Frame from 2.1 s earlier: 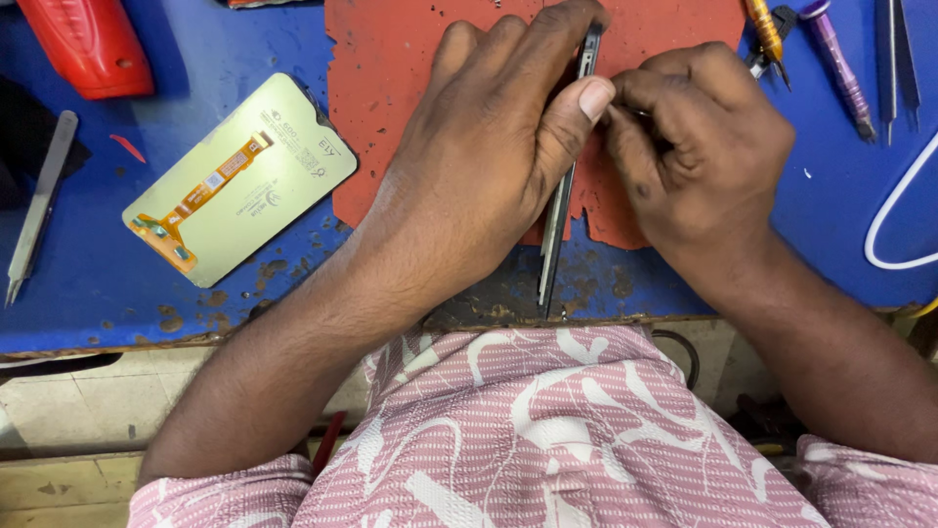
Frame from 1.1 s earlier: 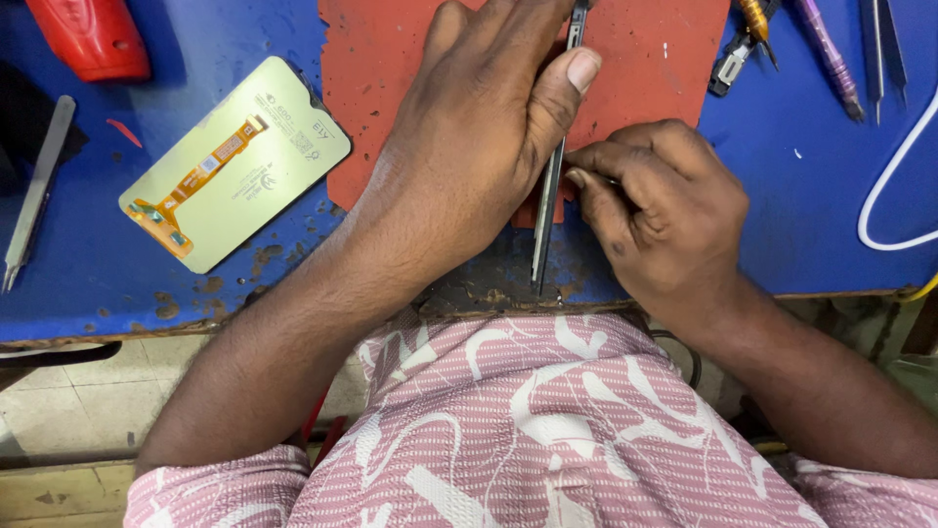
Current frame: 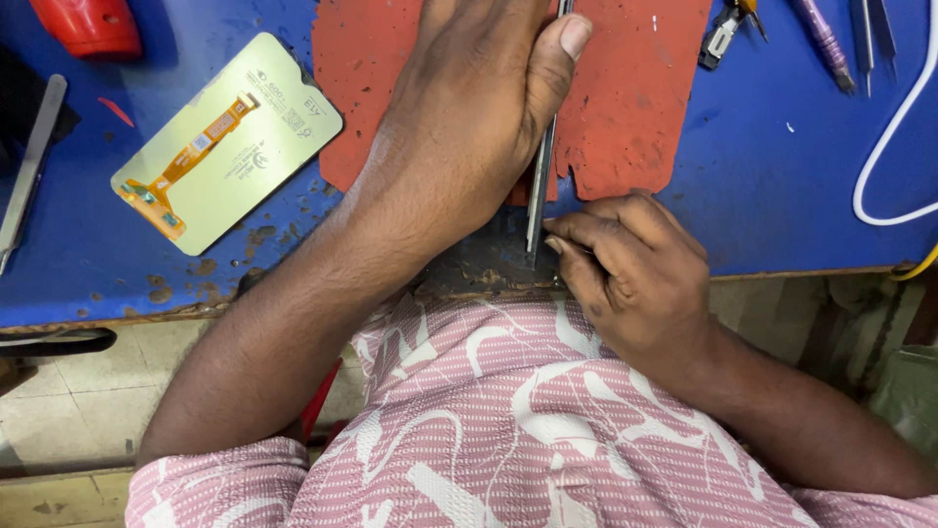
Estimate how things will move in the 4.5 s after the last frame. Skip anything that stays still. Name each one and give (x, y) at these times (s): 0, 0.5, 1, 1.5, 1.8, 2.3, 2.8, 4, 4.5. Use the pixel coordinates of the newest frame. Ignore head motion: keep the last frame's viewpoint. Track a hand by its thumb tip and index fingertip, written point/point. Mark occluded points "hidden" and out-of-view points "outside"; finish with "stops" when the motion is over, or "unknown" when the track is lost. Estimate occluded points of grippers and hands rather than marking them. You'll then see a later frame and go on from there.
black phone frame: (548, 123) (545, 123) (545, 121) (603, 99) (555, 112) (555, 79) (565, 92) (579, 198) (577, 208)
small metal blade: (547, 233) (543, 243) (599, 235) (639, 176) (667, 135) (595, 136) (594, 141) stops
left hand: (570, 40)/(552, 17) (568, 36)/(548, 13) (575, 38)/outside (601, 186)/outside (562, 220)/(517, 64) (574, 183)/(502, 9) (583, 218)/(523, 38) (608, 270)/(604, 187) (606, 266)/(611, 189)
right hand: (558, 241)/(564, 226) (556, 251)/(560, 236) (573, 244)/(563, 240) (624, 213)/(612, 216) (658, 138)/(663, 131) (611, 140)/(617, 127) (613, 151)/(616, 136) (608, 160)/(616, 148) (604, 156)/(618, 147)

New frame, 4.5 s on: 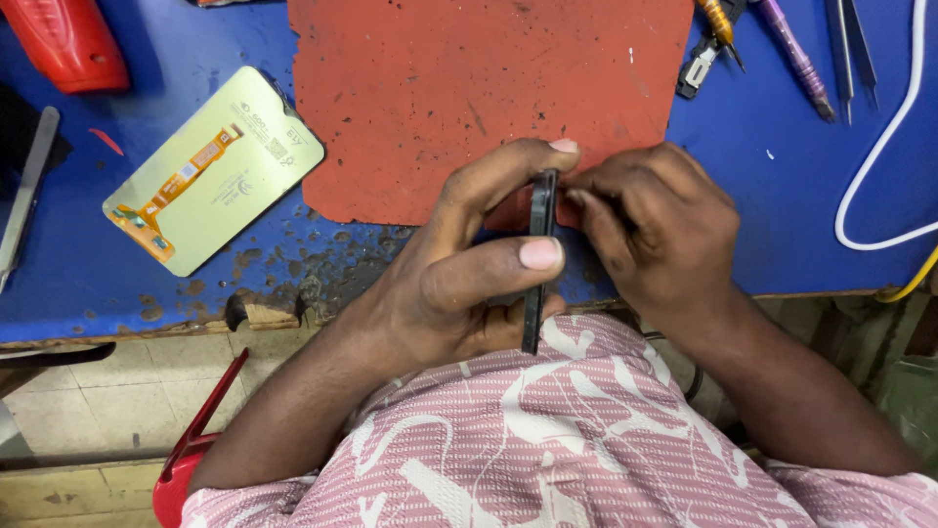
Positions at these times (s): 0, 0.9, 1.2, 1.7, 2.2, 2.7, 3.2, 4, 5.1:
black phone frame: (538, 258) (536, 230) (534, 237) (537, 253) (541, 256) (541, 261) (544, 263) (541, 265) (537, 269)
left hand: (572, 307)/(559, 251) (568, 299)/(540, 225) (567, 304)/(540, 230) (568, 290)/(548, 249) (568, 294)/(549, 247) (566, 293)/(574, 205) (564, 306)/(559, 265) stops

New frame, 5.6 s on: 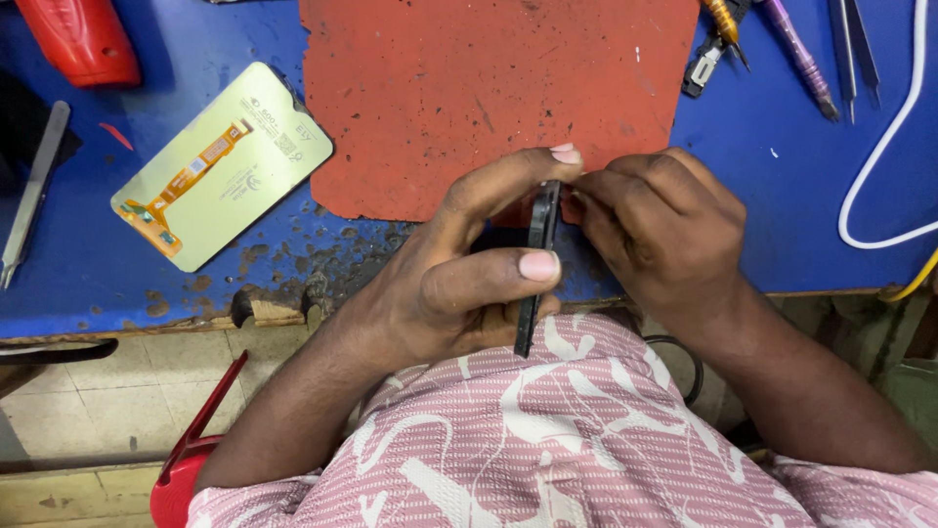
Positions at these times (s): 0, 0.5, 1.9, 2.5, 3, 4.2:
black phone frame: (536, 267) (535, 267) (592, 95) (602, 100) stops
left hand: (557, 297)/(562, 257) (560, 303)/(552, 262) (554, 195)/(586, 68) (542, 185)/(605, 75) (543, 183)/(601, 79) (529, 176)/(607, 85)
right hand: (572, 195)/(586, 177) (571, 194)/(580, 175) (652, 120)/(654, 110) (611, 84)/(634, 75) (601, 100)/(625, 85) (608, 94)/(629, 82)

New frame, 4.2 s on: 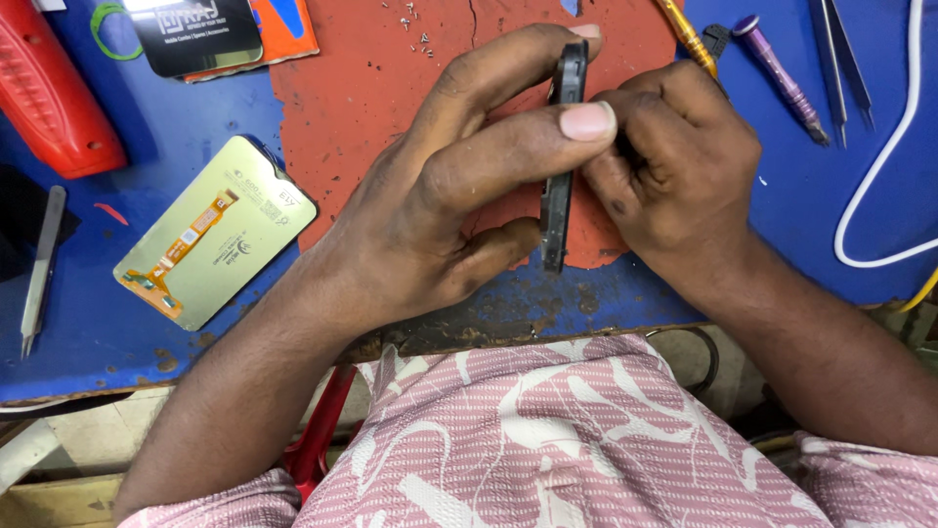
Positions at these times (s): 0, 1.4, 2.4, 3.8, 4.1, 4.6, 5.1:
black phone frame: (563, 157) (557, 160) (552, 156) (541, 128) (535, 132) (533, 133) (540, 137)
small metal blade: hidden (600, 146) (573, 158) (606, 129) (587, 127) (569, 127) (569, 136)
left hand: (506, 217)/(544, 157) (533, 229)/(551, 145) (531, 226)/(555, 145) (549, 219)/(541, 101) (541, 225)/(528, 101) (532, 209)/(534, 113) (540, 218)/(544, 111)
right hand: (584, 130)/(603, 119) (586, 148)/(597, 123) (581, 169)/(591, 149) (625, 130)/(617, 103) (620, 132)/(604, 115) (596, 136)/(590, 117) (590, 145)/(593, 125)

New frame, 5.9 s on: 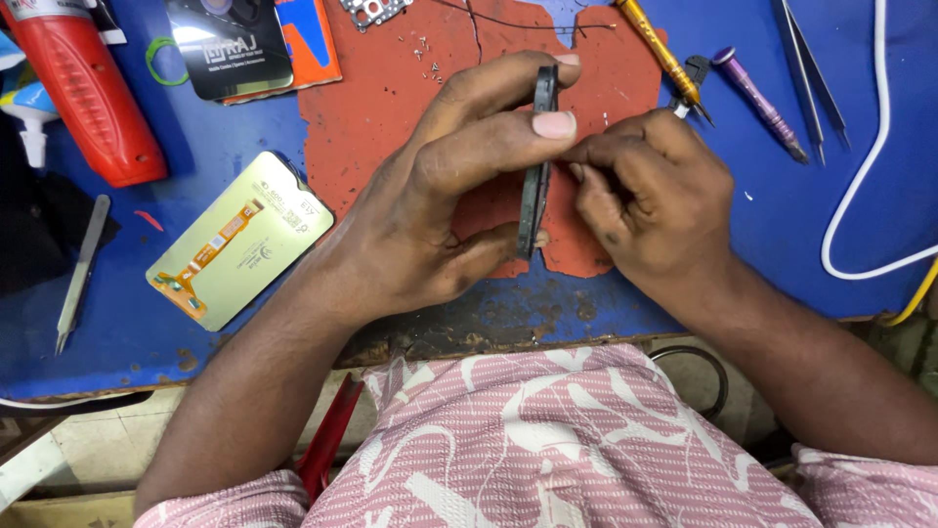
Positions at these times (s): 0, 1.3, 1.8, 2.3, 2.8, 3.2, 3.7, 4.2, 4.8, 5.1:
black phone frame: (536, 164) (534, 165) (531, 164) (535, 150) (475, 108) (480, 122) (483, 123) (485, 126) (499, 131) (500, 134)
small metal blade: (564, 161) (558, 195) (554, 189) (604, 153) (600, 153) (590, 160) (566, 162) (565, 165) stops
left hand: (538, 230)/(537, 139) (540, 230)/(535, 143) (544, 231)/(529, 141) (539, 226)/(519, 126) (498, 188)/(396, 8) (503, 189)/(411, 20) (501, 175)/(415, 26) (503, 171)/(426, 37) (510, 232)/(413, 56) (527, 241)/(428, 68)
right hand: (582, 171)/(586, 156) (572, 197)/(576, 183) (568, 197)/(573, 183) (617, 153)/(618, 149) (619, 156)/(619, 139) (610, 159)/(610, 143) (598, 163)/(591, 157) (594, 167)/(588, 164) (586, 177)/(583, 162) (587, 172)/(585, 159)

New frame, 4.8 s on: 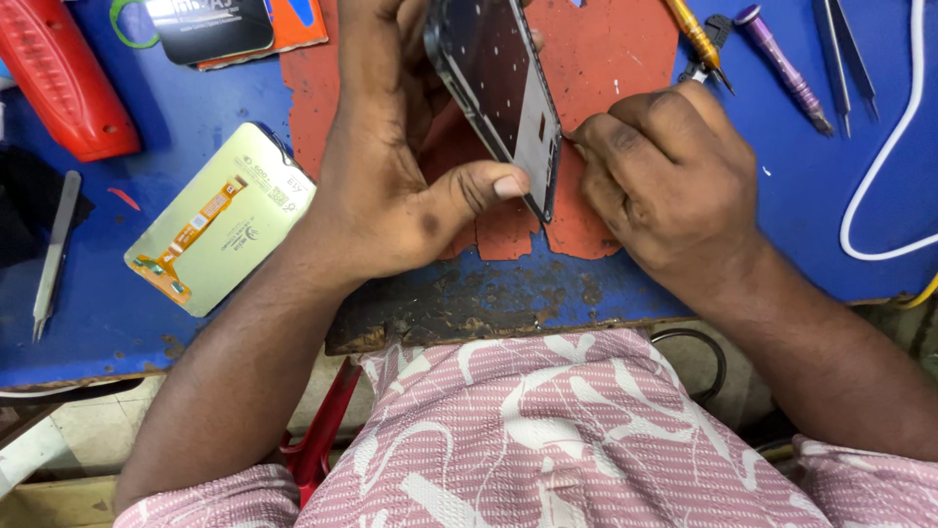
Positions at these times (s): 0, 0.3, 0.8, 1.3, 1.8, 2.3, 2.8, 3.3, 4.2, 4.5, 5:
black phone frame: (498, 91) (499, 94) (500, 97) (495, 114) (489, 70) (508, 126) (490, 88) (504, 121) (519, 140) (521, 142) (525, 165)
small metal blade: (569, 139) (570, 138) (566, 140) (563, 125) (558, 115) (553, 138) (561, 122) (556, 136) (560, 144) (563, 126) (552, 173)
left hand: (509, 206)/(401, 2) (528, 216)/(419, 16) (528, 213)/(436, 23) (545, 216)/(424, 49) (507, 117)/outside (548, 215)/(478, 66) (538, 189)/outside (541, 227)/(464, 62) (513, 196)/(495, 126) (518, 194)/(500, 128) (529, 217)/(514, 150)
right hand: (592, 147)/(590, 130) (593, 142)/(592, 127) (586, 148)/(583, 127) (574, 130)/(583, 115) (577, 117)/(577, 107) (568, 147)/(574, 134) (576, 130)/(581, 117) (582, 152)/(582, 134) (581, 155)/(588, 142) (579, 132)/(586, 128) (566, 186)/(574, 168)

